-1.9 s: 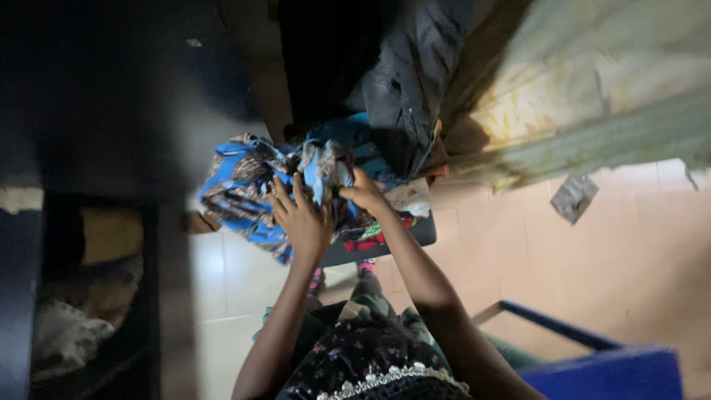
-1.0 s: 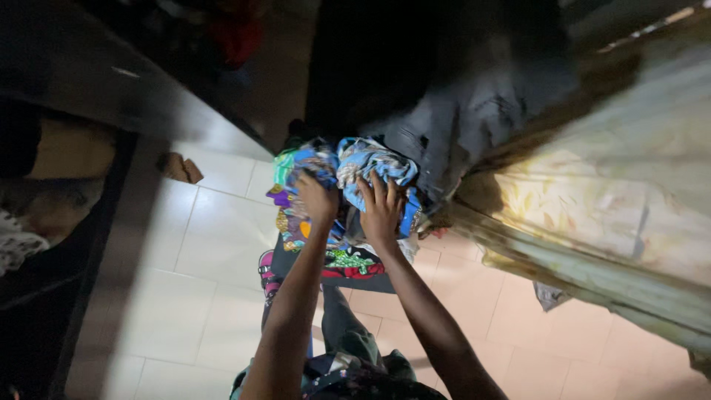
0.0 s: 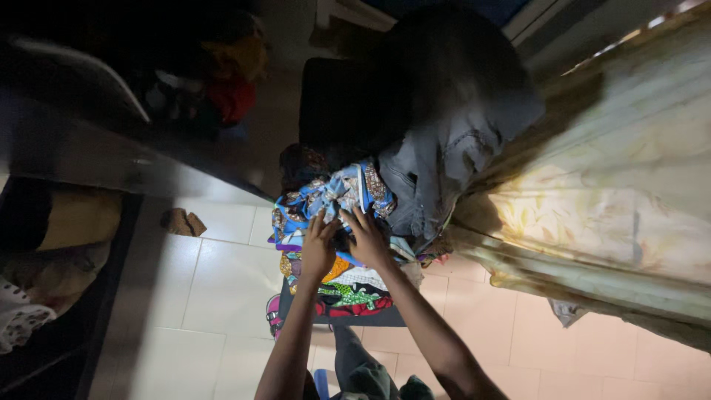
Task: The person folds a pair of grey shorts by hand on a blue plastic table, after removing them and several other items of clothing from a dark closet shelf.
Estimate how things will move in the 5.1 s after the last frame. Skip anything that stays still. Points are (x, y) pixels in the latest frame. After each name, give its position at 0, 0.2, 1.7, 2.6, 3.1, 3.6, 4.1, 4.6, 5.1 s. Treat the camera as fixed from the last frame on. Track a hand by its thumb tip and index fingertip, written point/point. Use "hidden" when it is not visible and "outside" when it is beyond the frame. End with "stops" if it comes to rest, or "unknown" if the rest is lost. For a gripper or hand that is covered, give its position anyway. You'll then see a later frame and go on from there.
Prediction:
left hand: (329, 240)/(339, 219) (334, 257)/(340, 232) outside outside outside outside outside outside outside
right hand: (348, 239)/(344, 211) (358, 257)/(355, 234) outside outside outside outside outside outside outside

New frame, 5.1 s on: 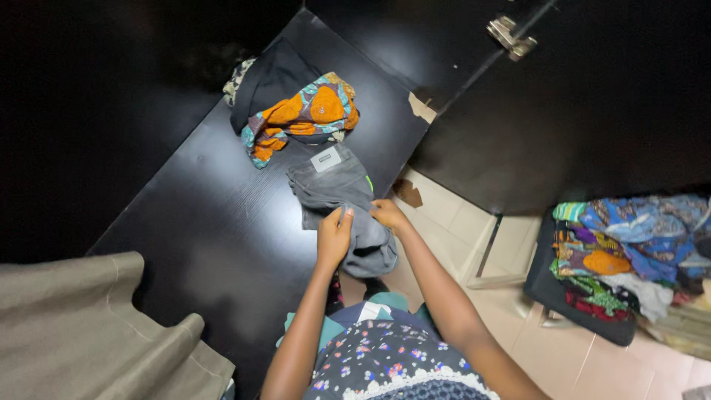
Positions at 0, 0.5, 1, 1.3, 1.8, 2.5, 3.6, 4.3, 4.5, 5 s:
grey jeans: (347, 206) (406, 242) (513, 305) outside outside outside outside outside outside outside
left hand: (351, 211)/(347, 221) (372, 236)/(349, 197) (468, 253)/(471, 237) (528, 309)/(539, 301) outside (645, 356)/(622, 358) outside outside outside outside/(696, 241)
right hand: (367, 211)/(367, 202) (473, 223)/(470, 210) (624, 377)/(608, 355) outside outside outside outside outside outside outside

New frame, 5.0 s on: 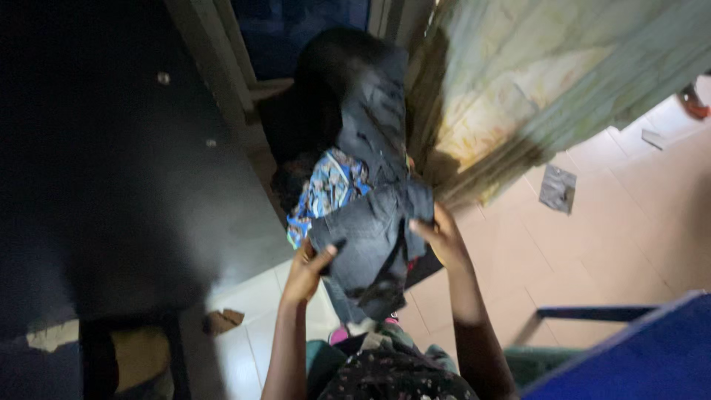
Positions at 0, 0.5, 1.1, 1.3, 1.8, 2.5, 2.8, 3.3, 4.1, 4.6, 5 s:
grey jeans: (370, 242) (358, 141) (342, 146) (341, 150) (346, 168) (338, 161) (349, 170) stops
left hand: (324, 244)/(313, 233) (309, 31)/(286, 19) (342, 196)/(342, 197) (344, 203)/(341, 205) (348, 225)/(343, 227) (332, 235)/(321, 238) (352, 234)/(355, 231) (303, 294)/(304, 288) outside outside outside
right hand: (416, 220)/(417, 199) (421, 41)/(429, 25) (368, 159)/(377, 144) (364, 177)/(368, 165) (395, 192)/(394, 194) (388, 219)/(381, 212) (388, 214)/(380, 214) (326, 252)/(319, 257) outside outside outside

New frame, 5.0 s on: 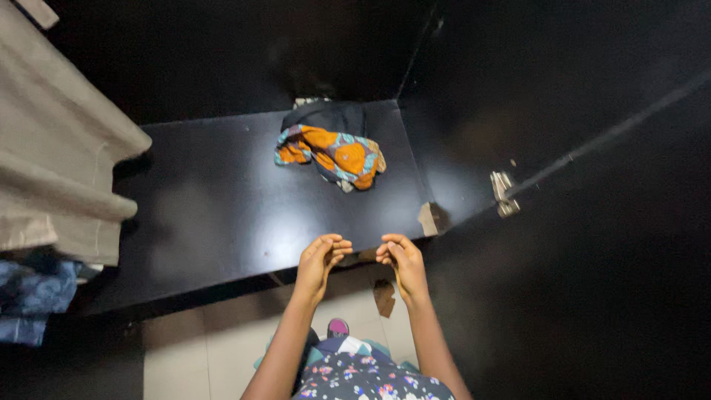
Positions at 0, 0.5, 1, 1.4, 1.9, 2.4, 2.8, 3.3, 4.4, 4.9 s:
black and orange floral garment: (330, 148) (330, 148) (331, 143) (330, 157) (321, 173) (332, 161) (363, 210) (381, 354) outside outside
left hand: (328, 240)/(339, 239) (311, 168)/(319, 167) (301, 172)/(308, 173) (301, 164)/(300, 175) (297, 166)/(302, 159) (290, 140)/(315, 130) (317, 164)/(331, 160) (347, 295)/(362, 293) outside outside
right hand: (390, 244)/(383, 240) (360, 167)/(356, 166) (342, 148)/(349, 129) (322, 177)/(326, 172) (347, 177)/(367, 165) (341, 195)/(358, 179) (390, 231)/(408, 221) outside outside outside

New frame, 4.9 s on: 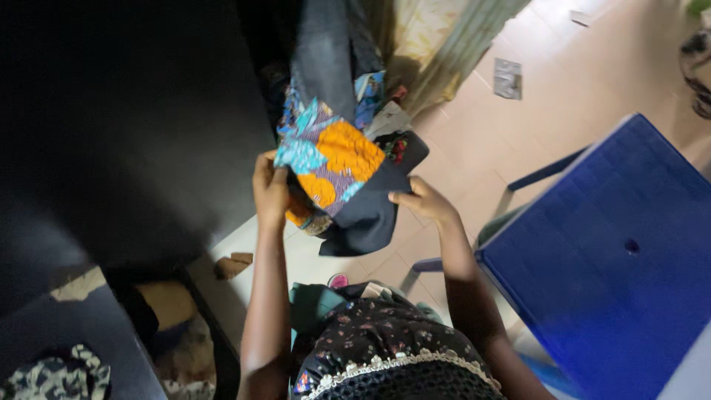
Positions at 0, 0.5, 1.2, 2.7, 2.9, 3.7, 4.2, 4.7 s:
grey jeans: (324, 50) (324, 50) (324, 50) (324, 50) (321, 32) (330, 29) (355, 2) (326, 20)
black and orange floral garment: (342, 183) (386, 139) (391, 62) (322, 140) (313, 141) (330, 128) (315, 91) (307, 94)
left hand: (288, 173)/(291, 160) (375, 151)/(365, 148) (423, 90)/(375, 56) (314, 131)/(291, 128) (302, 131)/(289, 137) (310, 113)/(297, 121) (341, 69)/(323, 49) (313, 100)/(295, 94)
right hand: (388, 199)/(385, 195) (362, 128)/(365, 91) (408, 92)/(407, 74) (333, 101)/(320, 112) (329, 106)/(330, 108) (386, 56)/(379, 58) (411, 1)/outside (351, 83)/(353, 59)

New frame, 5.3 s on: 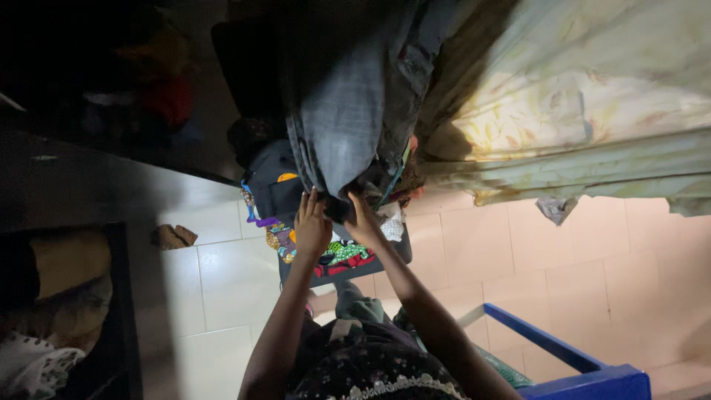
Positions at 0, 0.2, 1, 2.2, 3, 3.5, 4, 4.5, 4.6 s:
grey jeans: (347, 117) (348, 138) stops
left hand: (327, 220)/(324, 198) (340, 231)/(326, 203) (151, 391)/(155, 371) outside outside outside outside outside/(40, 380) outside/(93, 382)
right hand: (346, 220)/(351, 191) (354, 230)/(349, 211) (205, 333)/(194, 335) outside outside outside outside outside outside

